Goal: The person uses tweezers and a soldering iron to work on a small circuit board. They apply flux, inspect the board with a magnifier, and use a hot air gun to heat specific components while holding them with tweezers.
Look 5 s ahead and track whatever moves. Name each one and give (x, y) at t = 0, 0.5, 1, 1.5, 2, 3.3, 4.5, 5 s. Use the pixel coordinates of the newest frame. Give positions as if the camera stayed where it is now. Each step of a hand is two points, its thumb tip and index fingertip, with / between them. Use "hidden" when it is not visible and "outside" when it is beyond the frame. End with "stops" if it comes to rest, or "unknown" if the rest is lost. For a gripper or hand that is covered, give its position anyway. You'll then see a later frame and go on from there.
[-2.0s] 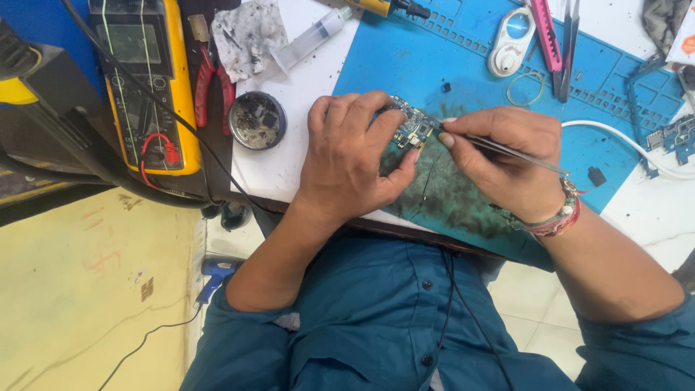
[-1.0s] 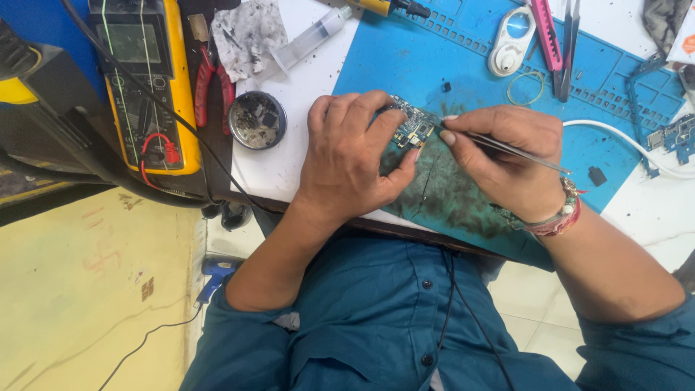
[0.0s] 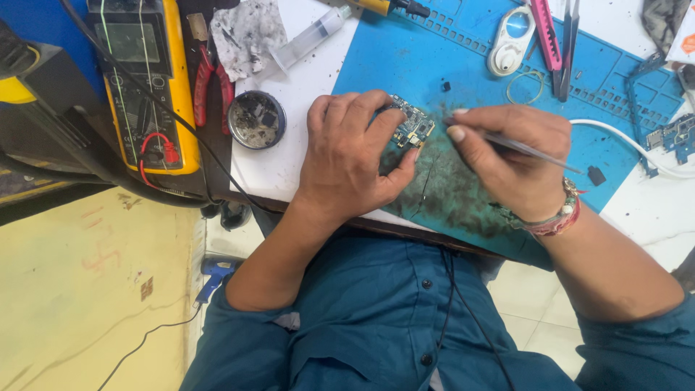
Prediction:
small circuit board: (412, 122) (411, 130) hidden hidden hidden (405, 119) (400, 115) (402, 108)
silver tweezers: (516, 144) (475, 49) (485, 52) stops
soldering iron with black cord: hidden hidden hidden hidden (153, 18) (656, 129) (524, 137) (504, 163)
left hand: (413, 152)/(400, 114) (414, 163)/(399, 119) (194, 193)/(149, 184) (178, 195)/(140, 183) (183, 197)/(141, 186) (404, 151)/(389, 96) (403, 149)/(386, 90) (403, 148)/(387, 106)
right hand: (455, 126)/(459, 113) (490, 107)/(507, 79) (306, 97)/(277, 23) outside outside (571, 157)/(606, 142) (505, 117)/(513, 103) (468, 144)/(477, 132)

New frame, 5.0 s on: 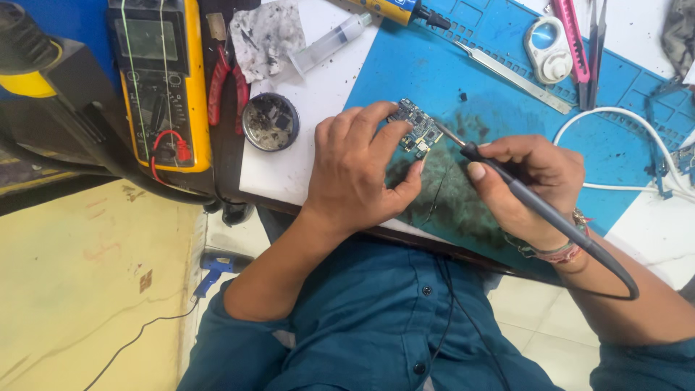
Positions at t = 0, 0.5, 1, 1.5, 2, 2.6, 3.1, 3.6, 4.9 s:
right hand: (480, 166)/(490, 155) (468, 168)/(481, 156) stops

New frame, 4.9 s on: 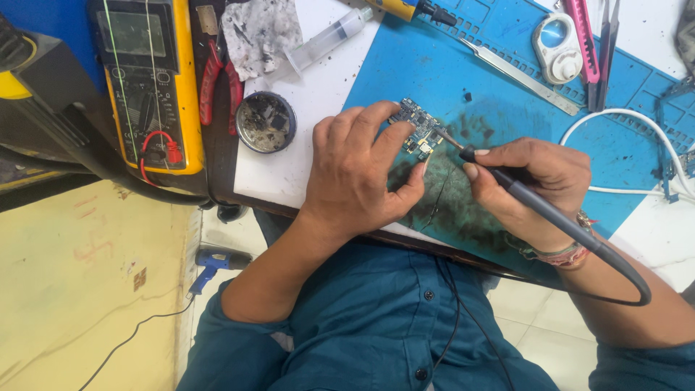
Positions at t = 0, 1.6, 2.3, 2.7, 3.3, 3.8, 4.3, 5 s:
right hand: (471, 169)/(482, 158) (469, 167)/(482, 158) (469, 167)/(482, 158) (469, 167)/(480, 158) (468, 169)/(479, 158) (487, 162)/(496, 161) (468, 168)/(482, 161) (466, 168)/(479, 161)

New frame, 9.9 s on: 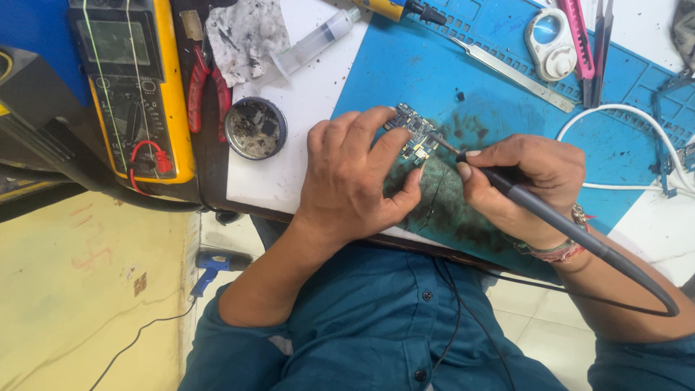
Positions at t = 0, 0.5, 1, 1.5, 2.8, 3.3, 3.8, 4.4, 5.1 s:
left hand: (415, 173)/(402, 131) (416, 173)/(402, 131) (415, 173)/(402, 131) (416, 173)/(403, 131) (294, 269)/(264, 265) (355, 305)/(339, 276) (321, 228)/(271, 181) (280, 198)/(275, 168) outside

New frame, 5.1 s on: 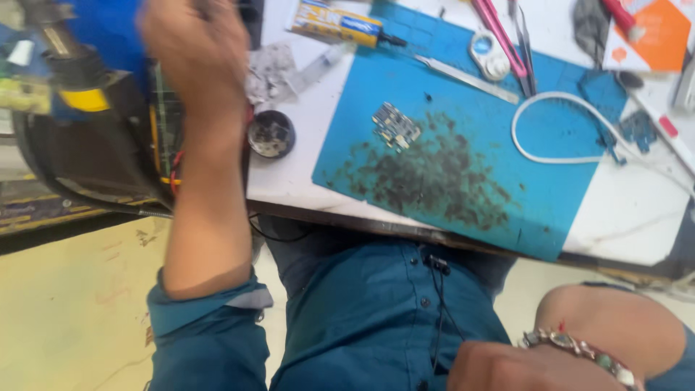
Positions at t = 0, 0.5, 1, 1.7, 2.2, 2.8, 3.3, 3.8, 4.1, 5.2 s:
small circuit board: (396, 126) (396, 126) (396, 126) (400, 116) (400, 117) (400, 118) (404, 118) (407, 123) stops
yellow squeeze bottle: hidden hidden hidden (460, 87) (459, 93) (460, 92) (501, 8) hidden hidden hidden
white and red toothbrush: (666, 123) (666, 123) (666, 123) (666, 123) (666, 123) (666, 123) (666, 123) (666, 123) (666, 123) (544, 82)
right hand: outside/(554, 383) (522, 100)/(532, 104) (496, 21)/(496, 13) (468, 88)/(448, 83) (463, 91)/(448, 89) (465, 95)/(450, 92) (514, 54)/(508, 40) (495, 19)/(497, 10) (647, 66)/(654, 50) (467, 133)/(437, 128)

